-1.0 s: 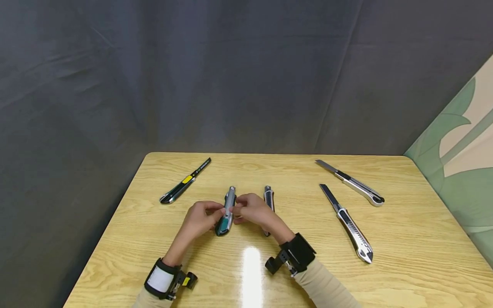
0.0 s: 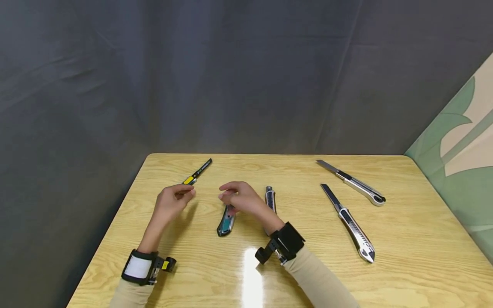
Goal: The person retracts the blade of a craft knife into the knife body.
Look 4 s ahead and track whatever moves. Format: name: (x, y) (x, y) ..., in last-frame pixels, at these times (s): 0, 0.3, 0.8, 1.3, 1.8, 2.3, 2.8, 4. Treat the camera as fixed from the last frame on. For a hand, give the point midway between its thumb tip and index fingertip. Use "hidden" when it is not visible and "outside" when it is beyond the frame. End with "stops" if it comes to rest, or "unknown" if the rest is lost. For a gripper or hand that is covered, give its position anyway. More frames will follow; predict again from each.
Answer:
black craft knife with yellow slider: (190, 180) (190, 180) (190, 180) (185, 184) (186, 184) (185, 182) (194, 176) (212, 182)
left hand: (199, 189) (184, 183) (174, 183) (184, 194) (184, 196) (185, 195) (195, 189) (212, 193)
right hand: (224, 193) (217, 192) (209, 192) (207, 192) (205, 195) (207, 195) (209, 188) (218, 171)

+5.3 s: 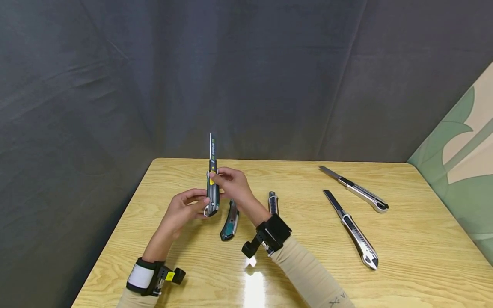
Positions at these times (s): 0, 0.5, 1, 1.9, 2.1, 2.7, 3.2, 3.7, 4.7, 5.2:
right hand: (216, 174) (217, 176) (218, 178) (216, 179) (216, 179) (215, 183) (213, 187) (212, 187) (216, 189) (214, 192)

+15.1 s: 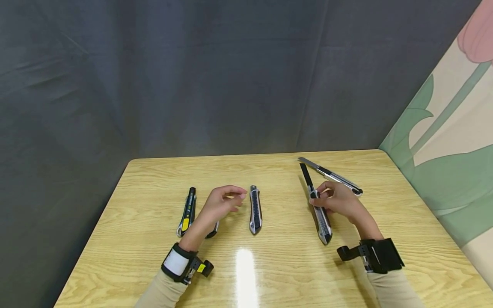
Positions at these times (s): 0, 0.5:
silver craft knife with ribbed track: (318, 207) (303, 193)
right hand: (320, 198) (306, 183)

